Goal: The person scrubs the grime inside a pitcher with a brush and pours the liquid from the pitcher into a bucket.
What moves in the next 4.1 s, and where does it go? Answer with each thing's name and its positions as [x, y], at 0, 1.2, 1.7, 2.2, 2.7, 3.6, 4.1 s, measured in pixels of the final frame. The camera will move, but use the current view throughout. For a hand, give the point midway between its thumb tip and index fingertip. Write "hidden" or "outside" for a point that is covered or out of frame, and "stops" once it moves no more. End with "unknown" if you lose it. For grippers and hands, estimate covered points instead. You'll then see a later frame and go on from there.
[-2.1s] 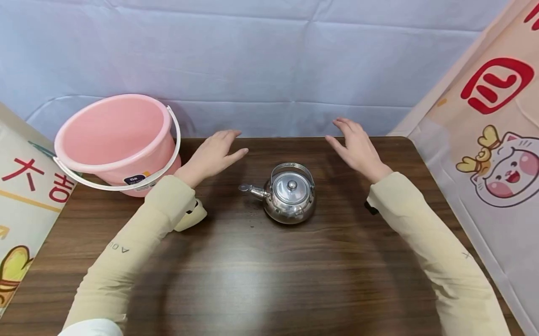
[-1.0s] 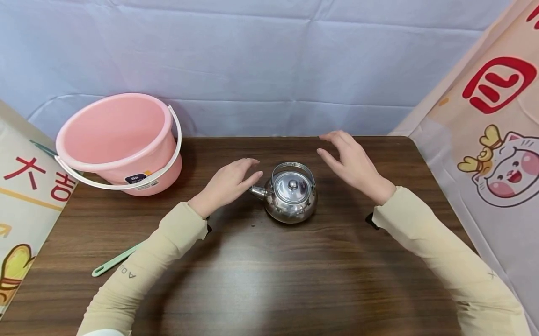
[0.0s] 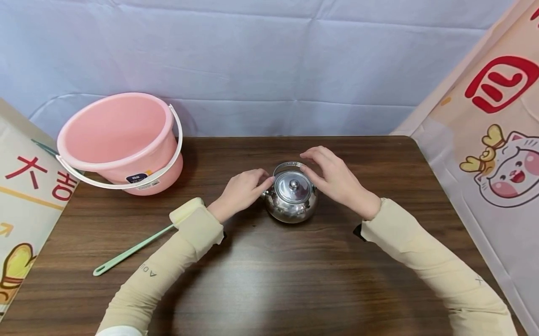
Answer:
round metal teapot lid: [293, 187] [293, 187] [293, 187] [291, 186] [290, 186] [291, 182] [299, 169]
left hand: [278, 178] [276, 185] [272, 189] stops
right hand: [307, 163] [298, 175] [298, 178] [296, 182] [295, 184] [296, 179] [306, 166]

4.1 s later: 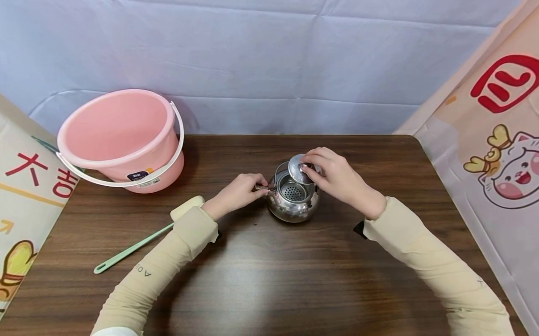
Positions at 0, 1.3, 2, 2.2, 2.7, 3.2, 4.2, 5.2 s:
round metal teapot lid: [302, 169] [330, 154] [341, 156] [342, 158] [341, 164] [342, 170] stops
right hand: [308, 165] [338, 149] [350, 152] [350, 154] [349, 160] [350, 166] [350, 169] [339, 166]

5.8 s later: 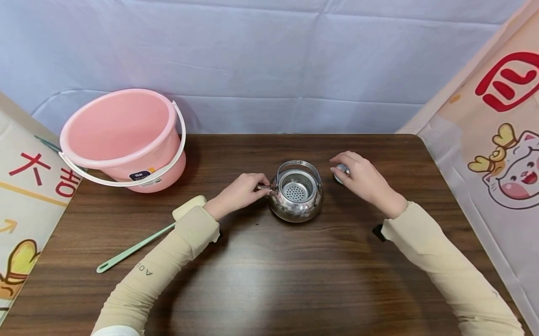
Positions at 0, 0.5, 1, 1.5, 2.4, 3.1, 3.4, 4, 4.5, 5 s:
right hand: [337, 166] [331, 171] [322, 175] [313, 182] [300, 196] [298, 202] [298, 202] [299, 201] [302, 198] [304, 198]

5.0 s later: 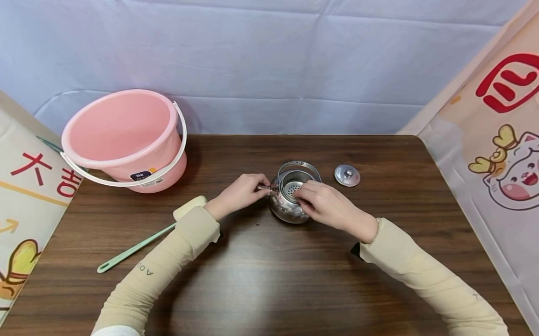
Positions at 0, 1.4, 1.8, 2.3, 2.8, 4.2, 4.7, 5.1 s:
metal tea strainer basket: [296, 184] [309, 170] [320, 162] [335, 157] [347, 154] [371, 152] [377, 157] [380, 161]
right hand: [304, 198] [315, 182] [326, 177] [340, 170] [352, 164] [376, 161] [380, 163] [383, 166]

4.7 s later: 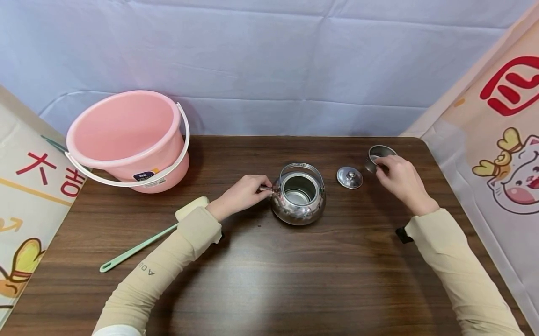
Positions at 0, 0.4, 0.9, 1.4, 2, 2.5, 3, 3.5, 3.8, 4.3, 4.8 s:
metal tea strainer basket: [380, 159] [383, 163] [382, 167] stops
right hand: [383, 165] [386, 168] [384, 172] [383, 175] [382, 173] [370, 171] [356, 174] [346, 178] [339, 180] [332, 181] [327, 184]

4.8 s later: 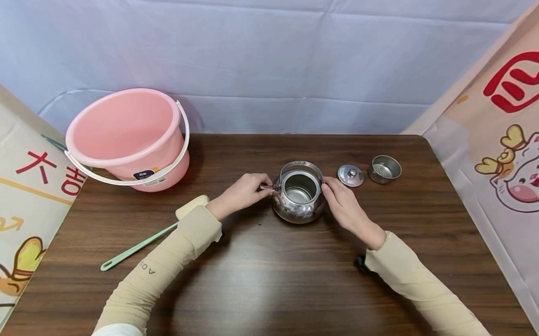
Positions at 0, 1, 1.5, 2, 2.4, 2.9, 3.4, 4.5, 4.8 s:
left hand: [279, 188] [278, 188] [265, 183] [244, 185] [230, 191] [211, 200] [194, 211] [169, 234] [167, 239]

